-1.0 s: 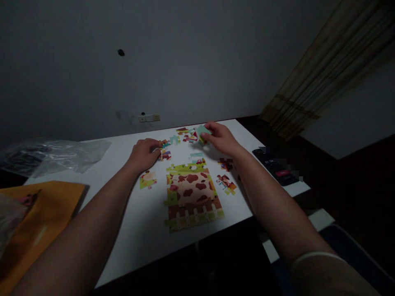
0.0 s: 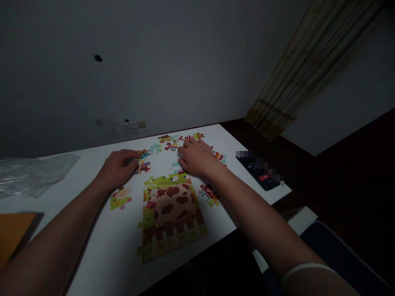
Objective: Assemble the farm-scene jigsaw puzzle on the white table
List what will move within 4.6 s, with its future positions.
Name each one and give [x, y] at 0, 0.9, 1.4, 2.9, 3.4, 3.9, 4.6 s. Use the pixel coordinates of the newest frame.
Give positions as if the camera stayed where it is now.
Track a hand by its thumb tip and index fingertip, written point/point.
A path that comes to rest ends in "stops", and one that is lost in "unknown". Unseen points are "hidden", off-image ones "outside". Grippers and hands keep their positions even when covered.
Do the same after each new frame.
pale blue puzzle piece with green edge: [181, 153] [202, 156] stops
green and orange puzzle piece: [198, 136] [198, 136] [198, 136] [198, 136] [198, 136] [198, 138] [167, 169]
right hand: [180, 158]/[181, 154] [231, 148]/[226, 148] [226, 193]/[221, 183] [224, 195]/[221, 185] [208, 146]/[207, 145] [201, 140]/[198, 137] [165, 169]/[164, 167]

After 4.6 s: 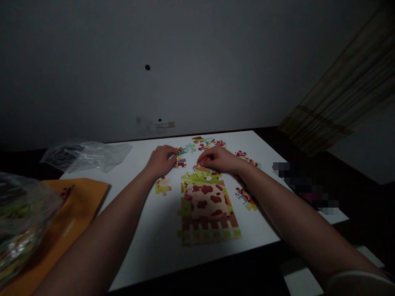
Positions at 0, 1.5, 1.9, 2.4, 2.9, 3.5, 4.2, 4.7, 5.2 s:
green and orange puzzle piece: [201, 167] [174, 213] [171, 214] [169, 199] [196, 156] [197, 159] stops
right hand: [200, 166]/[198, 165] [179, 206]/[173, 209] [174, 207]/[170, 211] [175, 193]/[171, 191] [202, 153]/[199, 149] [203, 157]/[202, 152] [202, 157]/[199, 155] stops

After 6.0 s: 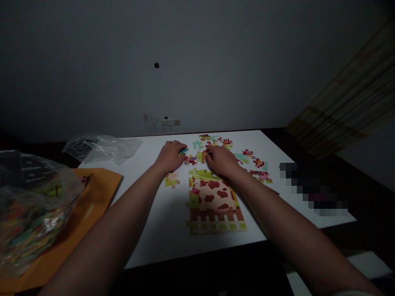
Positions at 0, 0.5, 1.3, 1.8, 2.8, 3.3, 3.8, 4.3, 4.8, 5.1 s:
green and orange puzzle piece: [202, 156] [200, 158] [187, 157] [184, 155] stops
light blue sky puzzle piece: [224, 151] [224, 151] [224, 151] [224, 151] [224, 151] [225, 151] [227, 151] [210, 160] [207, 161] [208, 164]
right hand: [208, 155]/[206, 154] [206, 157]/[206, 157] [206, 148]/[202, 147] [243, 127]/[244, 130] [228, 147]/[229, 146] [222, 155]/[223, 149] [223, 156]/[218, 149] [206, 152]/[210, 151] [203, 161]/[200, 159] [203, 165]/[202, 163]

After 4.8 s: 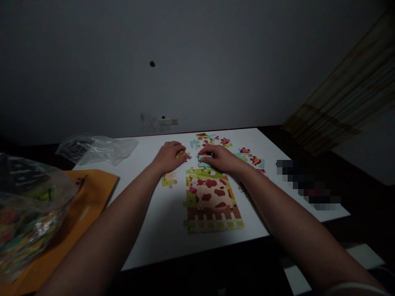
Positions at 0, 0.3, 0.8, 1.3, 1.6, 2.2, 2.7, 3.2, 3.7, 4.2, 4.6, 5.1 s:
red barn puzzle piece: [226, 142] [226, 142] [226, 142] [226, 142] [226, 142] [225, 141] [223, 142] [222, 144] [222, 147] [219, 145] [215, 151] [215, 152]
right hand: [200, 160]/[197, 157] [200, 163]/[199, 162] [210, 160]/[207, 159] [214, 149]/[212, 152] [233, 138]/[228, 135] [222, 145]/[225, 140] [225, 148]/[221, 138] [224, 148]/[220, 140] [219, 150]/[218, 147] [217, 145]/[219, 144] [217, 136]/[215, 145] [218, 135]/[214, 147]

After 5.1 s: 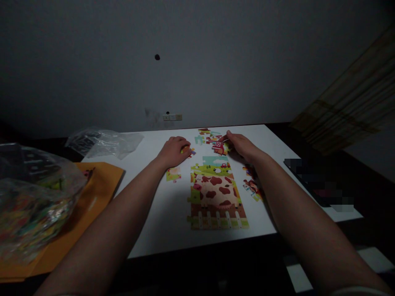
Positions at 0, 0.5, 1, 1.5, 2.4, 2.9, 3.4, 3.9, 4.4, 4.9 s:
red barn puzzle piece: [220, 148] [195, 160] [184, 172] stops
right hand: [224, 131]/[219, 143] [194, 161]/[193, 155] [185, 171]/[183, 169] [185, 173]/[181, 170] [192, 178]/[183, 168] [190, 178]/[185, 176] [194, 176]/[190, 177] [195, 175]/[191, 177] [202, 168]/[190, 175] [202, 171]/[190, 177]

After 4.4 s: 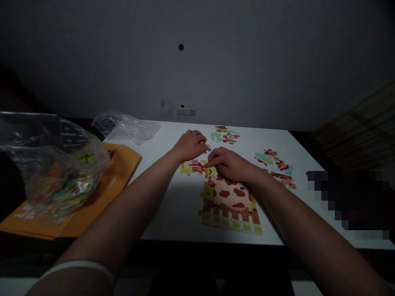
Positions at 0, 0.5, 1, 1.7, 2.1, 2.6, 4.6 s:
purple and red puzzle piece: [207, 148] [207, 148] [201, 151] [181, 155] hidden hidden hidden
yellow-green and pink puzzle piece: [186, 167] [186, 167] [186, 167] [161, 194] stops
left hand: [206, 146]/[206, 143] [206, 145]/[207, 143] [199, 150]/[198, 147] [183, 160]/[182, 150] [199, 171]/[202, 165] [202, 175]/[206, 173] [207, 182]/[212, 173]
right hand: [217, 165]/[203, 170] [216, 168]/[203, 172] [213, 169]/[202, 171] [211, 169]/[198, 172] [237, 145]/[226, 143] [248, 137]/[238, 138] [280, 200]/[280, 191]

